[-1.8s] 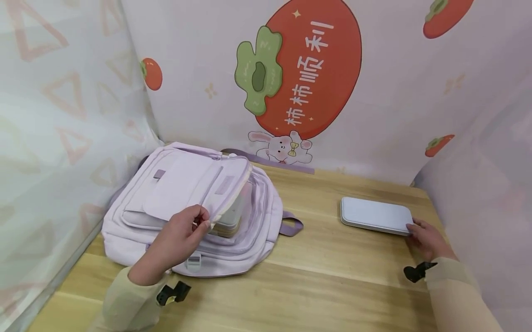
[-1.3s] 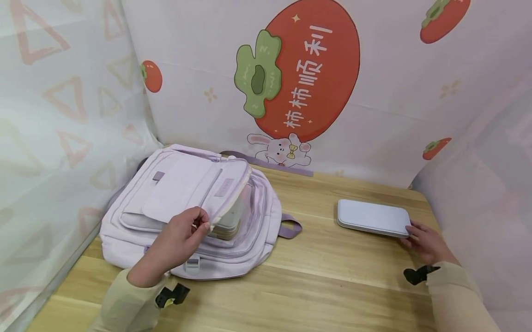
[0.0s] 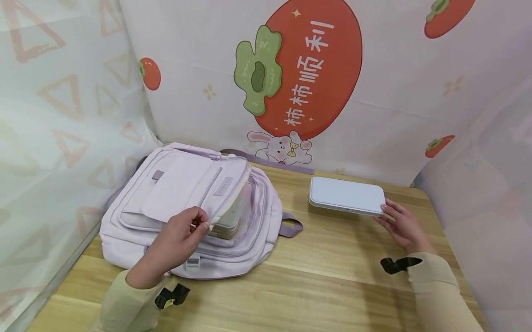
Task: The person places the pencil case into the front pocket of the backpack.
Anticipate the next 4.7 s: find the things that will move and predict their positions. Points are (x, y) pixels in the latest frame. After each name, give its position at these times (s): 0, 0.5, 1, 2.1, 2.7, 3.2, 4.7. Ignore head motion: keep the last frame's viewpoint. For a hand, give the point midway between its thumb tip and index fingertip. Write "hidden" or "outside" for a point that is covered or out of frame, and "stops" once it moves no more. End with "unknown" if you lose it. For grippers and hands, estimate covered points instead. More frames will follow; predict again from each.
light blue pencil case: (347, 196) (334, 192) (317, 185) (293, 182) (279, 183) (271, 185) (262, 190)
right hand: (384, 203) (369, 197) (353, 192) (327, 190) (313, 190) (299, 191) (282, 197)

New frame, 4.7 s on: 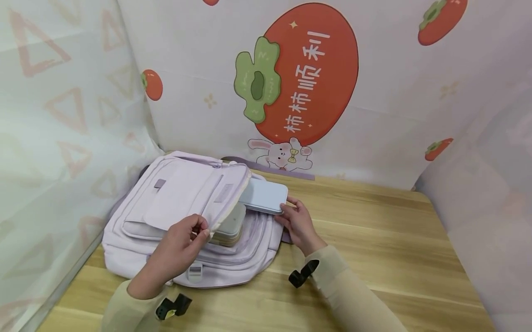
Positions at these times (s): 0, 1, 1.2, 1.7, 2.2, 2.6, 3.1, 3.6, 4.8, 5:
light blue pencil case: (263, 196) (260, 195) (258, 195) (256, 194) (253, 193) (250, 193) hidden hidden hidden hidden
left hand: (207, 235) (207, 236) (207, 236) (208, 236) (209, 236) (209, 236) (211, 238) (220, 244) (234, 244) (234, 243)
right hand: (283, 202) (275, 200) (273, 200) (264, 202) (257, 199) (250, 197) (247, 197) (262, 202) (282, 212) (286, 213)

